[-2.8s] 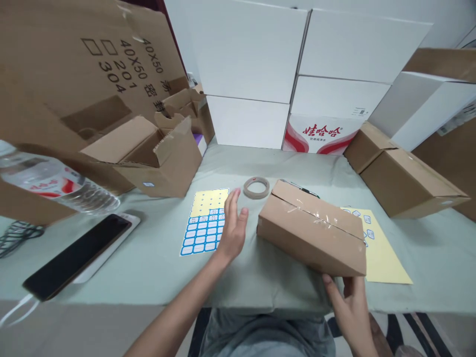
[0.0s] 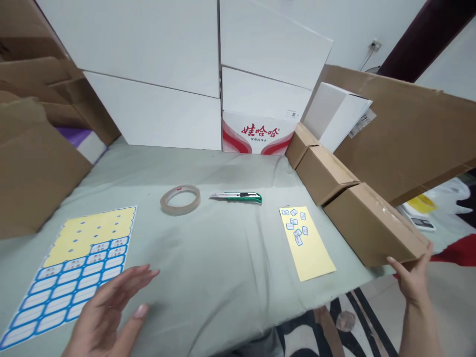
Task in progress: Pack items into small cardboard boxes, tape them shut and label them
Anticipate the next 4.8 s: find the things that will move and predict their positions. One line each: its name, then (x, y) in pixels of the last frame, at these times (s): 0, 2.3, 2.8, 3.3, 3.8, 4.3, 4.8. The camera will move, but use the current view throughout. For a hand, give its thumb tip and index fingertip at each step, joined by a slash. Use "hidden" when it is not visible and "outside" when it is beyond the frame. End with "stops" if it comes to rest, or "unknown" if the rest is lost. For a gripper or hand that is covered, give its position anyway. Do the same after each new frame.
taped brown cardboard box: (374, 226) (353, 195) (319, 176) stops
brown cardboard box with notched flaps: (30, 169) (30, 169) (30, 169) (30, 169) (2, 174) (112, 181) (228, 225)
roll of clear tape: (181, 199) (181, 199) (181, 199) (181, 199) (181, 199) (184, 198) (213, 160)
green utility knife: (238, 197) (238, 197) (238, 197) (238, 197) (251, 183) (264, 180) (264, 180)
left hand: (145, 298)/(138, 271) (87, 300)/(73, 286) outside outside outside outside (114, 265)/(119, 263)
right hand: (387, 251)/(432, 239) (340, 210)/(374, 201) unknown

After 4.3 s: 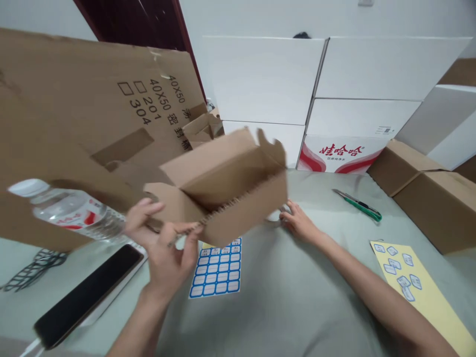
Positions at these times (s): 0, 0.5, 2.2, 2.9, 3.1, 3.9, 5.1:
brown cardboard box with notched flaps: (223, 188) (309, 244) (314, 240) (314, 240) (314, 240) (315, 255) (322, 267)
purple tissue pack: (214, 167) (214, 167) hidden (335, 226) (303, 246) (303, 246) hidden
roll of clear tape: (278, 212) (319, 188) stops
left hand: (196, 226)/(194, 231) (265, 266)/(268, 266) unknown
right hand: (282, 224)/(279, 212) (364, 195)/(349, 193) (426, 244)/(412, 226) (349, 258)/(335, 186) (338, 276)/(315, 225) (357, 251)/(345, 228) (364, 269)/(353, 254)

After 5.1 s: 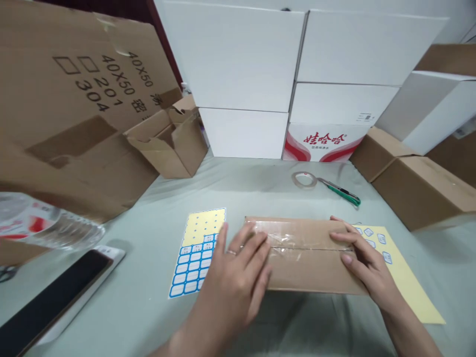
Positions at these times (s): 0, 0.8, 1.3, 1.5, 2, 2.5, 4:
brown cardboard box with notched flaps: (301, 256) (293, 247) stops
left hand: (269, 269)/(279, 245) (278, 273)/(287, 239) (277, 277)/(290, 241) (275, 277)/(288, 241) (279, 279)/(292, 242) stops
right hand: (341, 254)/(332, 240) (350, 248)/(342, 231) (338, 263)/(328, 255) (339, 268)/(329, 260) (337, 262)/(329, 263) (338, 262)/(332, 265) (340, 253)/(334, 257)

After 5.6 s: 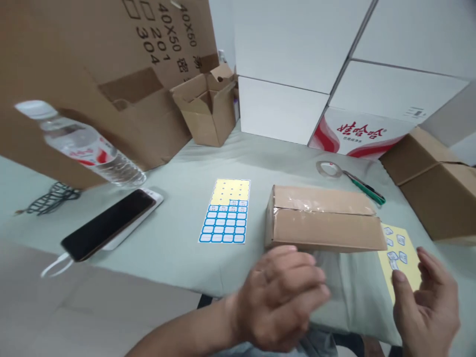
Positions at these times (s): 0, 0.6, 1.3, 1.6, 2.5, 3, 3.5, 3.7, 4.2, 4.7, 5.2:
brown cardboard box with notched flaps: (324, 219) (310, 219) (318, 220) (323, 217) (323, 217) (323, 217) (323, 217) (316, 217) (325, 239) (326, 233) (324, 231)
roll of clear tape: (329, 170) (329, 170) (329, 170) (329, 170) (329, 170) (329, 170) (329, 170) (329, 170) (329, 170) (329, 170) (348, 175)
left hand: (299, 290)/(320, 280) (264, 218)/(270, 218) (259, 217)/(262, 221) (257, 185)/(258, 188) (311, 179)/(305, 182) (244, 198)/(241, 195) (235, 213)/(235, 209) (276, 241)/(267, 222) (270, 258)/(278, 255) (296, 248)/(310, 223) (315, 254)/(312, 227)
right hand: (394, 274)/(423, 253) (351, 252)/(359, 229) (350, 251)/(357, 230) (389, 244)/(390, 223) (344, 197)/(344, 202) unknown

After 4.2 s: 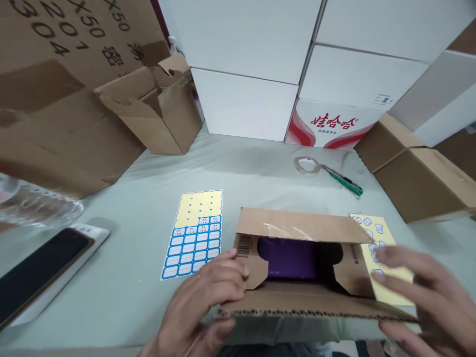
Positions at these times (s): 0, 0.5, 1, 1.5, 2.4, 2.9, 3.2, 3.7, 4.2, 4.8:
brown cardboard box with notched flaps: (301, 268) (304, 251) (302, 250) (307, 263) (298, 264) (298, 264) (298, 264) (298, 264) (298, 264) (306, 264)
roll of clear tape: (307, 165) (307, 165) (325, 171) (346, 257) (334, 231) (336, 226) (336, 225) (333, 226) (350, 232) (347, 241)
left hand: (231, 315)/(245, 303) (271, 279)/(284, 245) (293, 285)/(288, 247) (313, 255)/(300, 263) (299, 249)/(295, 271) (290, 242)/(289, 271) (298, 253)/(289, 266) (291, 263)/(277, 269) (291, 254)/(283, 278) (266, 241)/(266, 256)
right hand: (380, 304)/(367, 274) (333, 185)/(328, 180) (341, 170)/(335, 181) (373, 304)/(348, 286) (322, 274)/(315, 274) (321, 263)/(317, 269) (320, 256)/(315, 268) (344, 257)/(373, 272) (353, 250)/(385, 277) (382, 251)/(378, 245)

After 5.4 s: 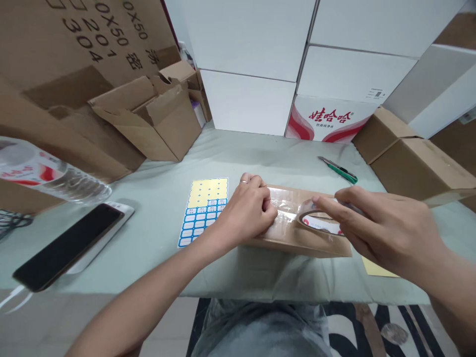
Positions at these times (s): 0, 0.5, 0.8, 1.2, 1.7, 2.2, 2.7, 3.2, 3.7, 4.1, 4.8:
brown cardboard box with notched flaps: (294, 220) (289, 220) (293, 221) (295, 221) (296, 226) (296, 226) (296, 226) (296, 226) (296, 226) (296, 226) (417, 227)
roll of clear tape: (326, 218) (316, 216) (331, 214) (337, 217) (333, 215) (333, 207) (334, 216) (330, 213) (302, 167) (296, 166) hidden
green utility knife: (339, 171) (339, 171) (339, 171) (339, 171) (339, 171) (340, 171) (340, 172) (321, 177) (323, 168) (332, 176) (332, 176)
left hand: (266, 202)/(266, 211) (263, 205)/(263, 210) (296, 255)/(292, 217) (290, 250)/(300, 220) (317, 209)/(326, 196) (320, 197)/(324, 185) (323, 211)/(333, 191) (320, 206)/(326, 193) (286, 170)/(283, 175) (276, 166)/(275, 172) unknown
right hand: (340, 215)/(320, 203) (320, 207)/(307, 205) (336, 213)/(318, 186) (333, 219)/(311, 202) (371, 172)/(352, 163) unknown

